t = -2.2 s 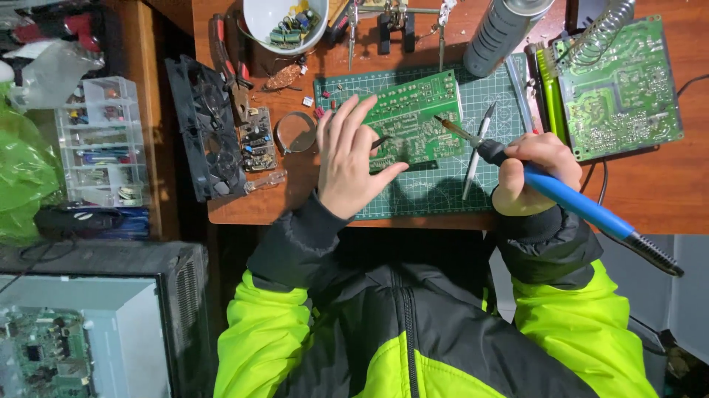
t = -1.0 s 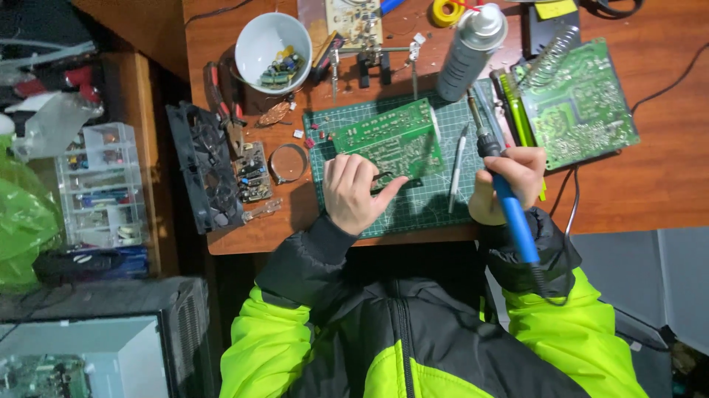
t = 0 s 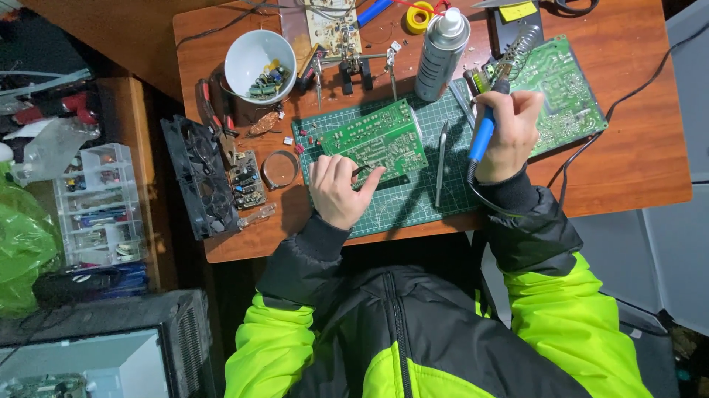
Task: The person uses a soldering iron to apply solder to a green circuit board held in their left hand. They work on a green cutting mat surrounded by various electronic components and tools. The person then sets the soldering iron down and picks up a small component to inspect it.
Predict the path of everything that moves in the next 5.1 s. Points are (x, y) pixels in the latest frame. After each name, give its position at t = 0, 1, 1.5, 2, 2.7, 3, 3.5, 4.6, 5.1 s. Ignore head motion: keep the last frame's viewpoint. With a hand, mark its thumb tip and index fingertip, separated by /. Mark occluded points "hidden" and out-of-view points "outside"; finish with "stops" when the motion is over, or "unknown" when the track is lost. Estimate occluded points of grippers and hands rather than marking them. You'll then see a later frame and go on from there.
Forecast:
long translucent plastic tube: (462, 107) (462, 107) (462, 107) (462, 107) (475, 165) (473, 168) (429, 203) (334, 227) (346, 224)
small component with dark wire leads: (362, 169) (365, 171) (368, 178) (394, 206) (345, 204) (329, 202) (413, 204) (374, 211) (373, 204)
left hand: (382, 169)/(351, 186) (379, 168)/(355, 187) (382, 173)/(359, 193) (409, 210)/(380, 219) (352, 203)/(341, 206) (341, 198)/(340, 201) (426, 202)/(423, 183) (375, 208)/(374, 201) (370, 191)/(358, 175)
right hand: (489, 97)/(481, 102) (480, 122)/(488, 97) (462, 161)/(481, 136) (467, 169)/(485, 151) (472, 181)/(486, 186) (473, 190)/(474, 197) (423, 217)/(420, 222) (388, 230)/(388, 210) (407, 210)/(407, 199)

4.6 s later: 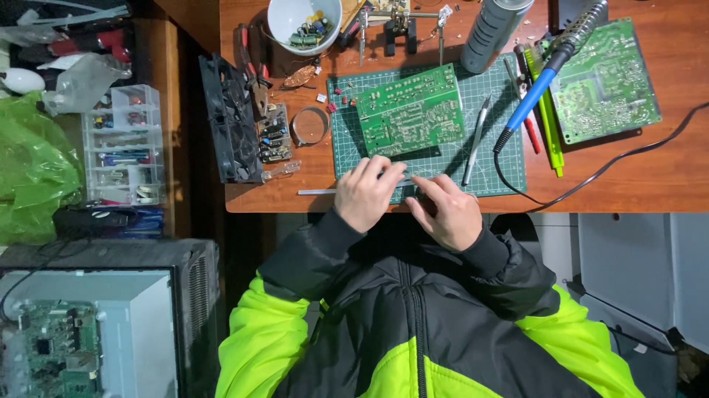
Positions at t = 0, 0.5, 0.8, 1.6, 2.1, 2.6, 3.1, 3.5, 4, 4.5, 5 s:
long translucent plastic tube: (360, 188) (373, 186) (374, 184) (374, 184) (369, 187) (367, 188) (362, 191) (364, 192) stops
silver craft knife: (476, 142) (476, 142) (476, 142) (476, 142) (476, 142) (476, 142) (480, 141) (475, 145) (469, 155) (457, 183) (449, 205)
left hand: (404, 175)/(403, 168) (401, 157)/(392, 138) (404, 154)/(391, 126) (396, 151)/(392, 139) (421, 183)/(414, 181) (408, 176)/(406, 177) (409, 179)/(404, 177) (418, 179)/(413, 177) stops
right hand: (412, 201)/(415, 181) (436, 181)/(437, 170) (438, 176)/(441, 165) (435, 177)/(437, 168) (458, 168)/(453, 161) (465, 164)/(472, 160) (472, 156)/(482, 152) (475, 160)/(484, 166) (465, 176)/(456, 164) (440, 201)/(448, 202) (439, 192)/(436, 188)

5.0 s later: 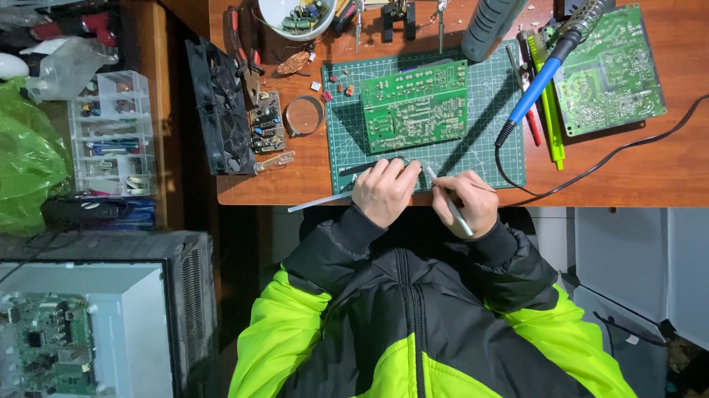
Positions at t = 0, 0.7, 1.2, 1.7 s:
right hand: (437, 186)/(434, 182) (438, 188)/(445, 199) (438, 191)/(449, 202) (436, 188)/(444, 198)

